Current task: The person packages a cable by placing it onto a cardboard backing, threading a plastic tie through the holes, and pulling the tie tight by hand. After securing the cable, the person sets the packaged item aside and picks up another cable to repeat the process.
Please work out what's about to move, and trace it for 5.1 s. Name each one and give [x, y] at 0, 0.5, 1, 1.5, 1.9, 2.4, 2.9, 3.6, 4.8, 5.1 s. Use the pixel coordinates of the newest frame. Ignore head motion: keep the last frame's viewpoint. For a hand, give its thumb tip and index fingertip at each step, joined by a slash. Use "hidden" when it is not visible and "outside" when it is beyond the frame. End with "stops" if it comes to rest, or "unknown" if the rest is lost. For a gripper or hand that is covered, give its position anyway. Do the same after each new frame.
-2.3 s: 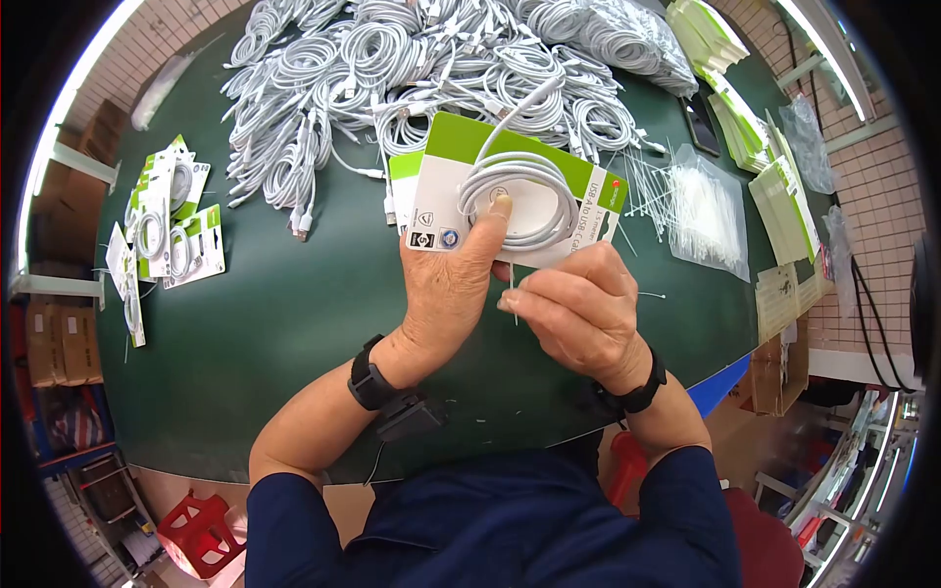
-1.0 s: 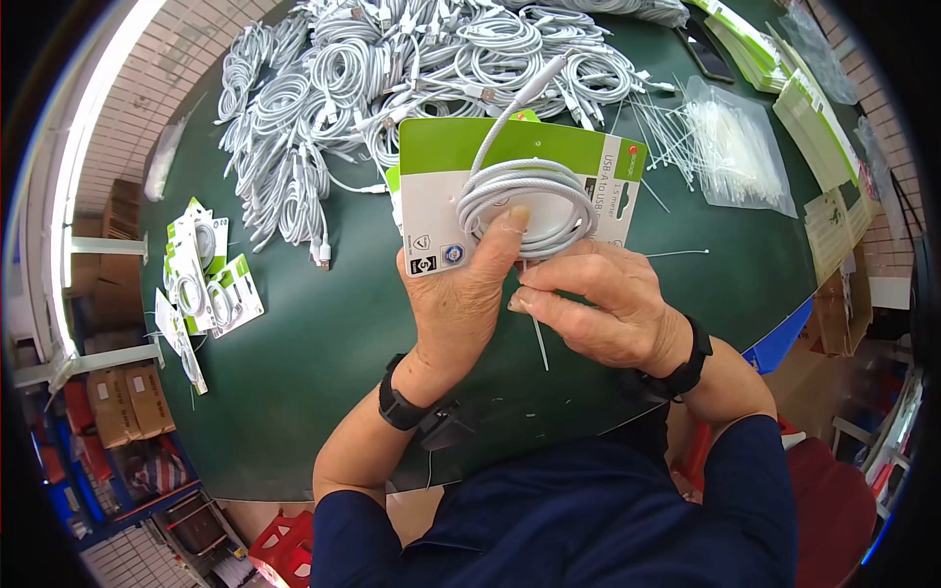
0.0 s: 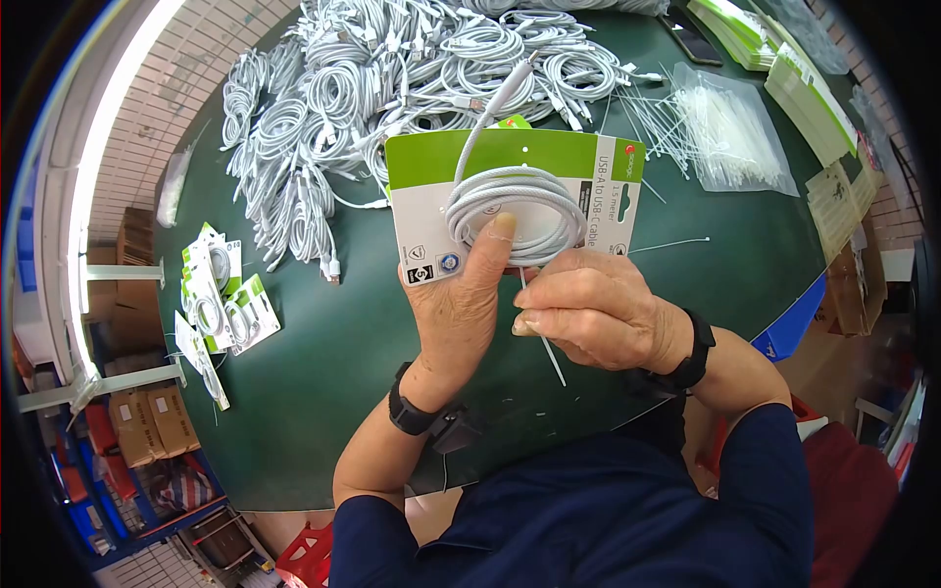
white zip tie: [540, 329] [542, 326] [552, 324] [542, 317] [529, 314] [534, 303] [529, 309] [527, 243] [537, 284] [535, 283]
left hand: [503, 215]/[480, 184] [505, 219]/[484, 186] [508, 223]/[491, 193] [511, 221]/[499, 198] [501, 213]/[489, 200] [503, 212]/[493, 197] [507, 215]/[497, 197] [524, 224]/[519, 202] [516, 226]/[507, 204] [515, 224]/[509, 204]
right hand: [534, 327]/[532, 313] [528, 324]/[537, 319] [525, 328]/[547, 322] [522, 315]/[535, 314] [530, 309]/[524, 303] [529, 296]/[527, 289] [532, 305]/[526, 295] [536, 225]/[541, 212] [556, 270]/[548, 265] [557, 264]/[546, 263]

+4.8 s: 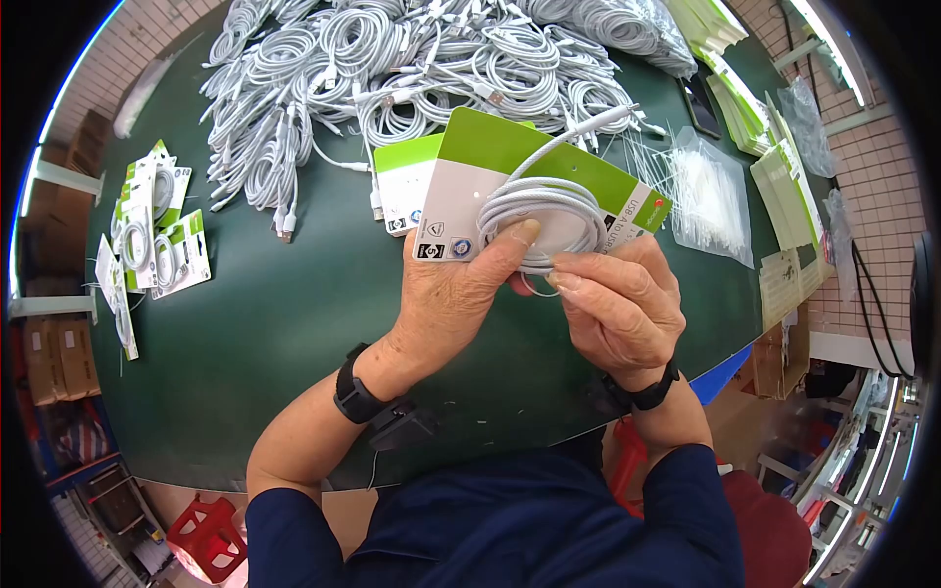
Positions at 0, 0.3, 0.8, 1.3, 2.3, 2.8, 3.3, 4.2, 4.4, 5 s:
green and white backing card: [538, 206] [534, 203] [532, 206] [530, 202] [533, 207] [526, 201] [558, 227] [565, 248] [573, 246] [573, 260]
coiled white USB cable: [541, 223] [539, 221] [537, 222] [535, 219] [537, 213] [523, 208] [556, 241] [572, 267] [580, 268] [572, 277]
white zip tie: [537, 293] [535, 291] [533, 293] [531, 297] [526, 280] [513, 263] [530, 290] [553, 301] [550, 303] [541, 307]
left hand: [531, 229]/[521, 205] [530, 228]/[523, 205] [529, 230]/[522, 208] [527, 230]/[524, 212] [529, 234]/[527, 219] [512, 212]/[508, 188] [549, 246]/[544, 222] [566, 274]/[563, 248] [575, 299]/[572, 250] [561, 327]/[567, 255]
right hand: [551, 283]/[562, 277] [554, 278]/[560, 274] [550, 275]/[552, 270] [547, 277]/[556, 278] [540, 269]/[539, 256] [642, 206]/[658, 198] [598, 275]/[580, 254] [572, 289]/[560, 250] [561, 288]/[552, 242] [559, 288]/[566, 236]

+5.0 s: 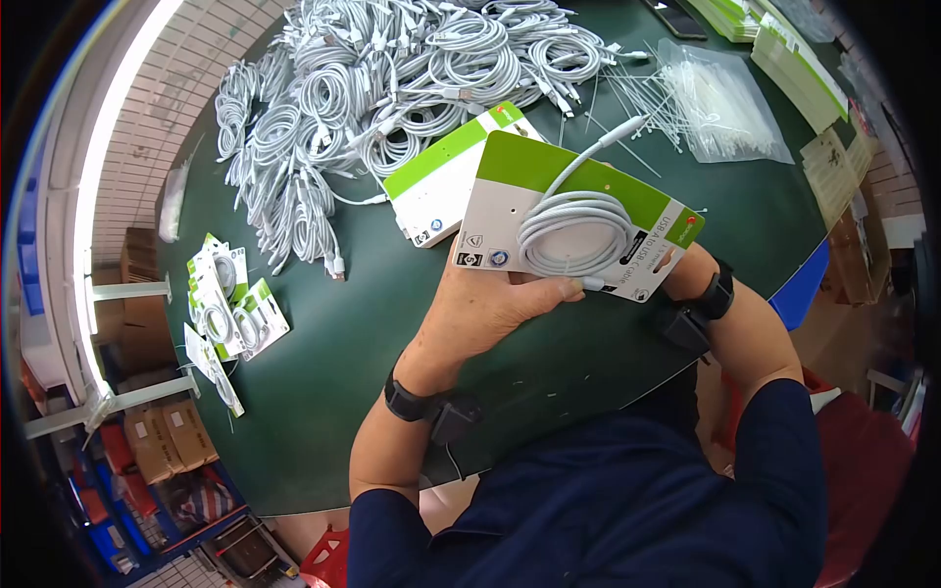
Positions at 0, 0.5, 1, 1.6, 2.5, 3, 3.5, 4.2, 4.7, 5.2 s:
green and white backing card: [570, 219] [569, 219] [556, 222] [559, 233] [541, 246] [509, 217] [513, 237] [515, 258] stops
coiled white USB cable: [575, 235] [565, 232] [552, 230] [551, 246] [538, 260] [506, 237] [514, 245] [518, 265] [516, 274] [513, 272]
white zip tie: [566, 272] [562, 267] [552, 268] [553, 272] hidden hidden hidden [509, 231] [503, 237] [500, 233]
left hand: [577, 287]/[567, 216] [565, 281]/[549, 217] [562, 288]/[545, 217] [557, 280]/[545, 229] [542, 265]/[538, 239] [508, 243]/[501, 220] [449, 241]/[394, 190] [501, 269]/[498, 218] [491, 272]/[486, 264] [480, 280]/[485, 264]
right hand: [578, 248]/[567, 196] [585, 258]/[569, 202] [556, 261]/[538, 208] [542, 252]/[530, 214] [541, 210]/[546, 212] [579, 159]/[551, 144] [558, 198]/[545, 180] [537, 240]/[533, 213] [538, 256]/[535, 238] [540, 254]/[537, 235]

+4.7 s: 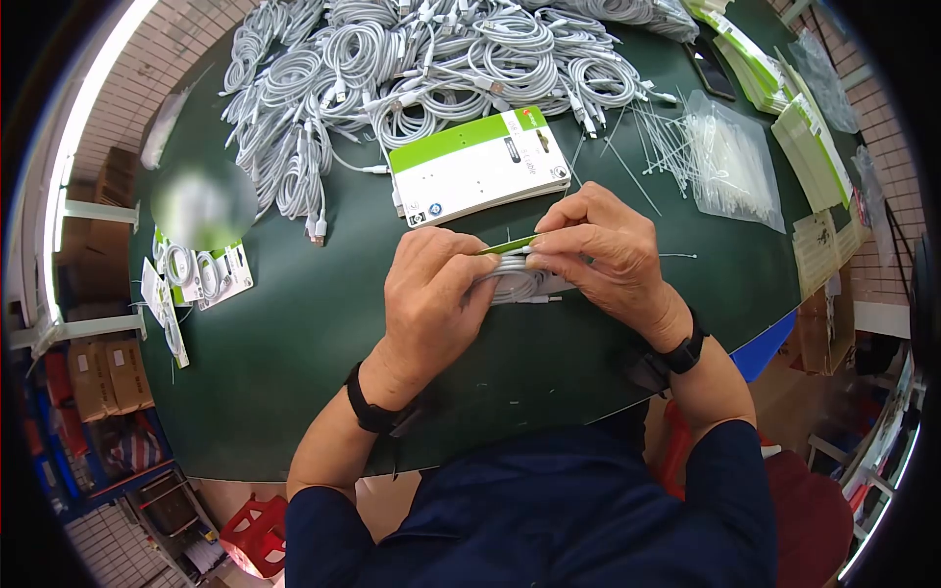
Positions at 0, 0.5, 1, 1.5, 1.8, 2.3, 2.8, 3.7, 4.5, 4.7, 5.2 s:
green and white backing card: [510, 262] [514, 258] [515, 261] [516, 258] [518, 255] [526, 260] [529, 262] [561, 287] [574, 292] stops
coiled white USB cable: [513, 276] [510, 274] [513, 280] [514, 277] [513, 274] [506, 279] [507, 280] [551, 298] [561, 301] stops
white zip tie: [509, 237] [507, 232] [507, 235] [510, 234] [509, 234] hidden hidden [544, 254] [554, 262] [554, 262] [555, 270]
white zip tie: [676, 256] [676, 256] [676, 256] [676, 256] [676, 256] [651, 255] [638, 248] [578, 197] [568, 209] [572, 203] [550, 229]
left hand: [486, 269]/[487, 260] [473, 274]/[486, 260] [481, 277]/[488, 266] [480, 274]/[489, 265] [481, 268]/[488, 261] [468, 269]/[478, 261] [472, 269]/[479, 262] [517, 296]/[522, 289] [528, 300]/[532, 296] [533, 302]/[533, 298] [536, 308]/[538, 304]
right hand: [537, 264]/[542, 245] [539, 262]/[544, 243] [538, 266]/[545, 247] [538, 265]/[549, 248] [540, 261]/[546, 238] [672, 264]/[676, 248] [655, 275]/[663, 273] [568, 185]/[561, 194] [562, 197]/[550, 204] [567, 191]/[555, 190] [546, 217]/[541, 218]

